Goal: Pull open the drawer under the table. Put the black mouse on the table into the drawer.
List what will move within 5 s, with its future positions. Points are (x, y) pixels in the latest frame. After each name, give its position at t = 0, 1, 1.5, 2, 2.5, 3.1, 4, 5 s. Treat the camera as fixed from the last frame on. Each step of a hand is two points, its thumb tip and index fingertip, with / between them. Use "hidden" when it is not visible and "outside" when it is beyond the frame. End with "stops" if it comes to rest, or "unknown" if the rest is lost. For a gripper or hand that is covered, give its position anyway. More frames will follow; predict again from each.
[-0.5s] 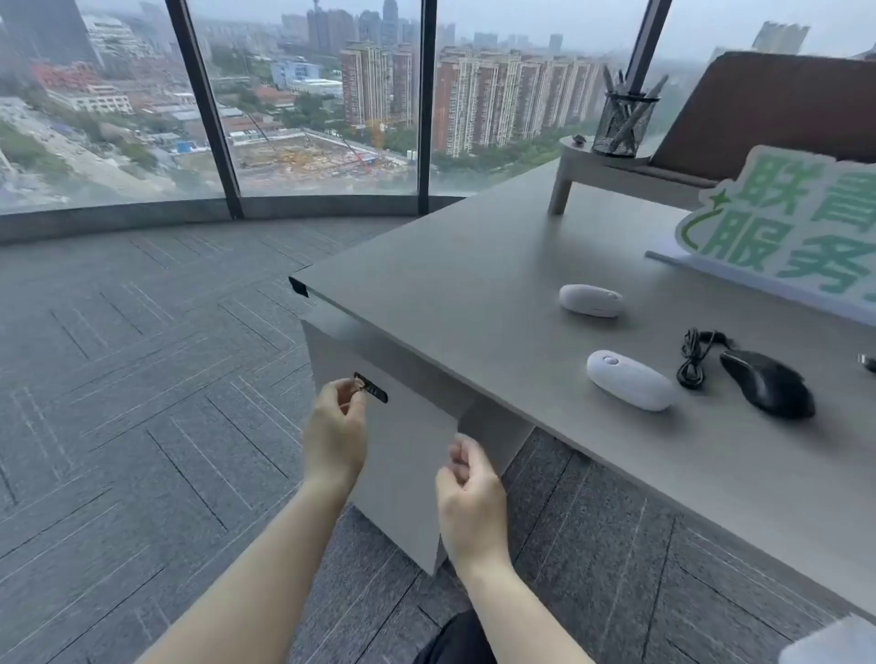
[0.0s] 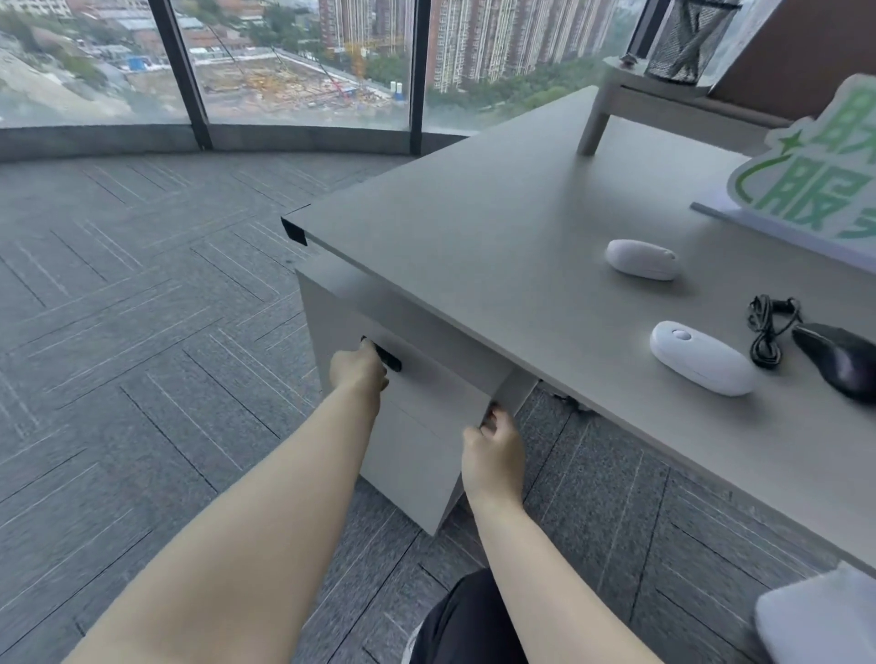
grey desk drawer: (397, 359) (331, 427) (286, 480) (277, 450) stops
black wired mouse: (842, 360) (842, 360) (842, 360) (842, 360) (842, 360) (775, 325) (491, 176) hidden
black wired mouse: hidden hidden hidden hidden outside outside outside (307, 482)
left hand: (368, 343)/(378, 354) (235, 457)/(246, 452) (128, 544)/(147, 534) (62, 548)/(60, 519) (872, 403)/(862, 373) outside/(856, 342) (592, 223)/(475, 101) (277, 524)/(226, 497)
right hand: (472, 433)/(483, 405) (351, 572)/(369, 580) outside outside outside outside (720, 206)/(766, 83) (316, 493)/(313, 437)

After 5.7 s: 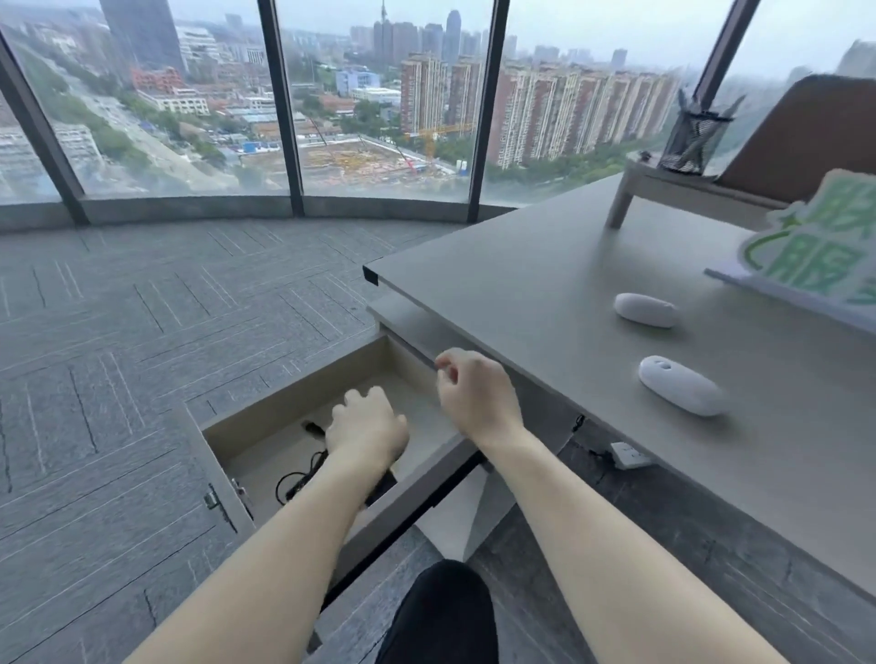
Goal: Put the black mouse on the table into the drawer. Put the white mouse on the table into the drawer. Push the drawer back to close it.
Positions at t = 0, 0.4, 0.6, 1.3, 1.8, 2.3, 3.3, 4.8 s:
grey desk drawer: (328, 452) (328, 452) (328, 452) (328, 452) (328, 452) (328, 452) (328, 452) (416, 392)
white wireless mouse: (646, 309) (646, 309) (646, 309) (601, 302) (357, 397) (381, 414) hidden hidden
white wireless mouse: (682, 385) (661, 370) (658, 373) (662, 344) (432, 393) (418, 405) (418, 437) hidden
left hand: (399, 415)/(376, 401) (631, 354)/(628, 321) (638, 330)/(635, 298) (617, 311)/(592, 282) (371, 413)/(337, 387) (408, 420)/(368, 404) (273, 409)/(274, 405) (420, 418)/(415, 401)
right hand: (449, 369)/(438, 360) (652, 367)/(663, 335) (649, 378)/(659, 345) (652, 351)/(662, 332) (424, 403)/(430, 377) (429, 408)/(424, 404) (349, 457)/(348, 463) (473, 439)/(514, 433)

